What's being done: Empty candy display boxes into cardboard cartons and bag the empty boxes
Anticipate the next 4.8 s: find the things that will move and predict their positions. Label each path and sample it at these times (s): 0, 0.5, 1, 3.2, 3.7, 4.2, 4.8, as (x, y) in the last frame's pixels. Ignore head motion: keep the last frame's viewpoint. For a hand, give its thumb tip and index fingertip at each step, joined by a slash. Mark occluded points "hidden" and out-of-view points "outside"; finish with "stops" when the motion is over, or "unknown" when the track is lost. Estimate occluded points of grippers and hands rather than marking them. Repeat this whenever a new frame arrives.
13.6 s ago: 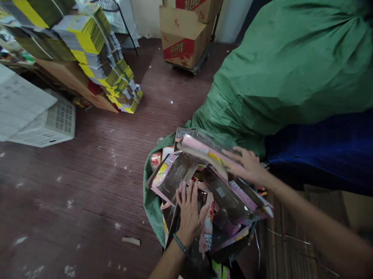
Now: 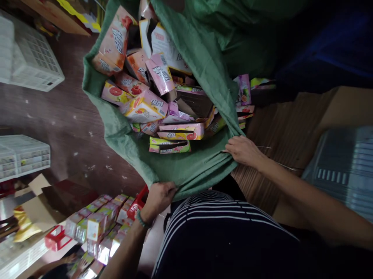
open green woven sack: (166, 105) (169, 105) (167, 107) (159, 115) (159, 119) (141, 116) (153, 127)
left hand: (175, 189)/(168, 197) (175, 202)/(169, 205) (181, 200)/(174, 207) (187, 195)/(181, 206) (189, 192)/(180, 200) (150, 148)/(148, 145) (131, 106)/(129, 105)
right hand: (224, 148)/(230, 153) (210, 143)/(207, 144) (199, 155)/(202, 155) unknown

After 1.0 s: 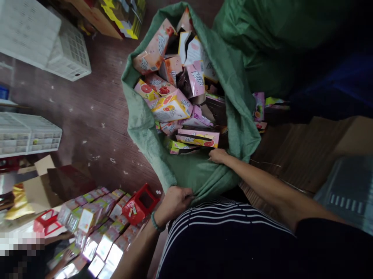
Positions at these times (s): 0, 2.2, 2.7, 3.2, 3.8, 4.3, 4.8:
open green woven sack: (189, 109) (181, 114) (178, 119) (170, 112) (181, 122) (182, 112) (181, 101)
left hand: (191, 198)/(185, 203) (198, 194)/(190, 204) (199, 193)/(189, 199) (172, 142)/(170, 139) (176, 98)/(170, 98) (177, 123)/(167, 122) (189, 163)/(186, 153)

